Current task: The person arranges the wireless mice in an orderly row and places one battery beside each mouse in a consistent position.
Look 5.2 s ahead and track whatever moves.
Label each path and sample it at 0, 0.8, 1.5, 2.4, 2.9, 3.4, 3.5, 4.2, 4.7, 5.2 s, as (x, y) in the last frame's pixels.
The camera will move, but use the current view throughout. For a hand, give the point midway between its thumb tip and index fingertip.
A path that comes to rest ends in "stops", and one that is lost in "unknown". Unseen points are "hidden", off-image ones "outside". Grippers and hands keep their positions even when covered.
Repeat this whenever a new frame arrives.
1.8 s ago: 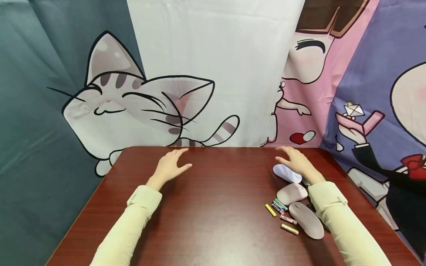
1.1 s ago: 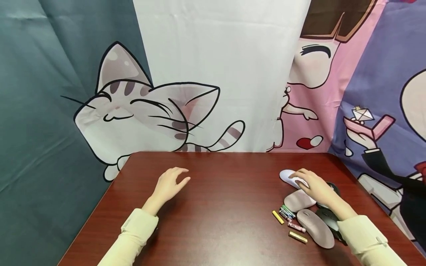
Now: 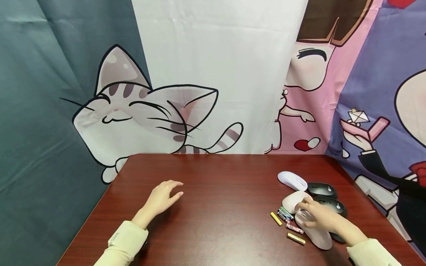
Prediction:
pale pink wireless mouse: (314, 231) (314, 231) (313, 226) (264, 198) (238, 187) (213, 178) (208, 178) (189, 184) (183, 188) (185, 188)
left hand: (181, 190) (180, 194) (182, 197) (187, 202) (191, 200) (183, 201) (181, 201) (176, 198) (175, 198) (170, 195)
right hand: (299, 220) (302, 225) (302, 219) (257, 189) (232, 179) (205, 171) (201, 171) (182, 175) (177, 180) (176, 183)

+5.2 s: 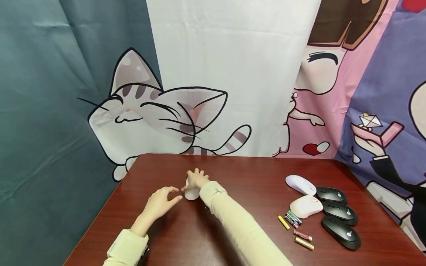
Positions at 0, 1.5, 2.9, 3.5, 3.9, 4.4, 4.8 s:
left hand: (179, 194) (196, 179) (196, 186) stops

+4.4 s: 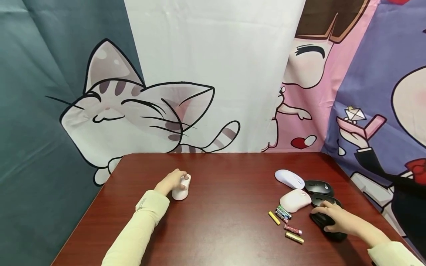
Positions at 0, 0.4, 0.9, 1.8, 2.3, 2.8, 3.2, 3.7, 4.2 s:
black wireless mouse: (328, 225) (327, 225) (323, 221) (289, 196) (266, 186) (239, 175) (227, 176) (221, 181) (218, 184)
right hand: (319, 224) (317, 225) (312, 219) (282, 188) (258, 181) (232, 170) (220, 172) (214, 176) (212, 179)

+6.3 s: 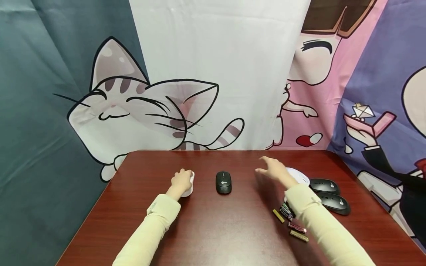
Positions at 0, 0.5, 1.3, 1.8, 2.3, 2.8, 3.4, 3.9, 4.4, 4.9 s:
black wireless mouse: (324, 187) (324, 187) (324, 187) (325, 187) (324, 185) (323, 184) (317, 170) (295, 164) (273, 168) (259, 178)
left hand: (191, 179) (214, 172) (231, 182) stops

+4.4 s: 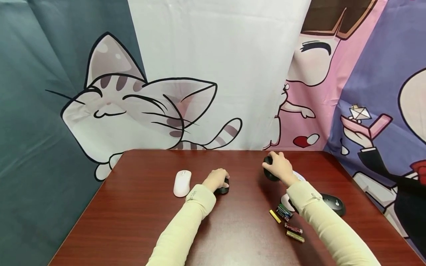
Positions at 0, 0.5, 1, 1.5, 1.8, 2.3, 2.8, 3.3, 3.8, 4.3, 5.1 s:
black wireless mouse: (271, 168) (256, 179) (250, 183) stops
left hand: (228, 184) (229, 183) (228, 183) (229, 183) (229, 183) (228, 182) (229, 183) (229, 182) (223, 176) (198, 176) (185, 182)
right hand: (267, 160) (251, 171) (244, 174) (243, 174) (243, 174) (243, 176) (243, 175) (244, 168) (249, 160) (270, 159) (293, 173)

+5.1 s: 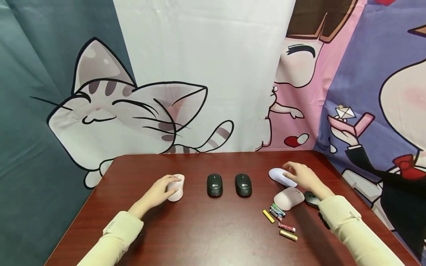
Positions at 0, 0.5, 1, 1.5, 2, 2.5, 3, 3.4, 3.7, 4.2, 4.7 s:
pale pink wireless mouse: (289, 198) (289, 198) (289, 198) (285, 198) (284, 200) (284, 199) (277, 188) (254, 181) (229, 182) (192, 199) (171, 214)
right hand: (284, 172) (303, 189) (299, 188) (287, 191) (282, 197) (284, 196) (273, 186) (250, 178) (226, 180) (187, 200) (166, 220)

